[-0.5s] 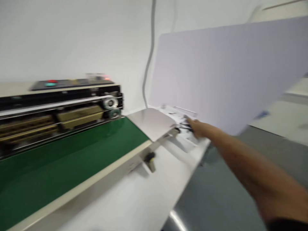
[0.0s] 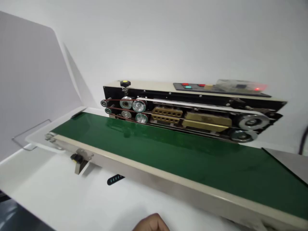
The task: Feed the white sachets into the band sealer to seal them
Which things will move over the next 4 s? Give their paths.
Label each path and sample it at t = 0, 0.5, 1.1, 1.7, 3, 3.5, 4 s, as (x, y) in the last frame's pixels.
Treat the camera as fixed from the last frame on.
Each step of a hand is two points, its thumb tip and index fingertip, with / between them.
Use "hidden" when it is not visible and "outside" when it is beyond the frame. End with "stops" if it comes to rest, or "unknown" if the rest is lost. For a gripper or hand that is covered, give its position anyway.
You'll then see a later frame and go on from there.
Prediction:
white sachet with red print: hidden hidden hidden hidden outside (283, 153) (237, 156)

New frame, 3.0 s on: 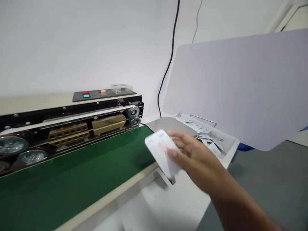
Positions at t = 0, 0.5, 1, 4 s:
white sachet with red print: (163, 153) (145, 119) (113, 144) hidden
right hand: (166, 148)/(162, 138) (145, 118)/(144, 116) (121, 191)/(119, 173) (116, 197)/(122, 163)

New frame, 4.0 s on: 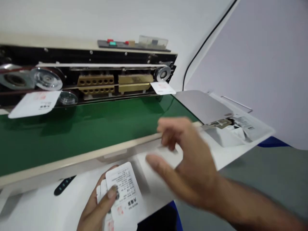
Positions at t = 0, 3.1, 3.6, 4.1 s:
white sachet with red print: hidden (193, 87) (178, 85) (162, 89)
right hand: (151, 146)/(159, 119) (192, 93)/(194, 83) (177, 85)/(176, 87) (139, 179)/(147, 145)

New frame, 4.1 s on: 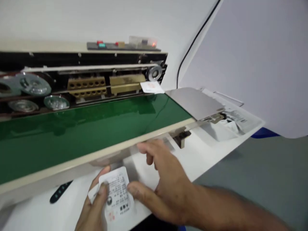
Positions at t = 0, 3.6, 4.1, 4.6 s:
thick stack of white sachets: (116, 196) hidden hidden (117, 207)
white sachet with black text: hidden (173, 90) (176, 83) (153, 94)
right hand: (134, 179)/(141, 143) (180, 89)/(178, 84) (181, 79)/(181, 79) (157, 125)/(162, 121)

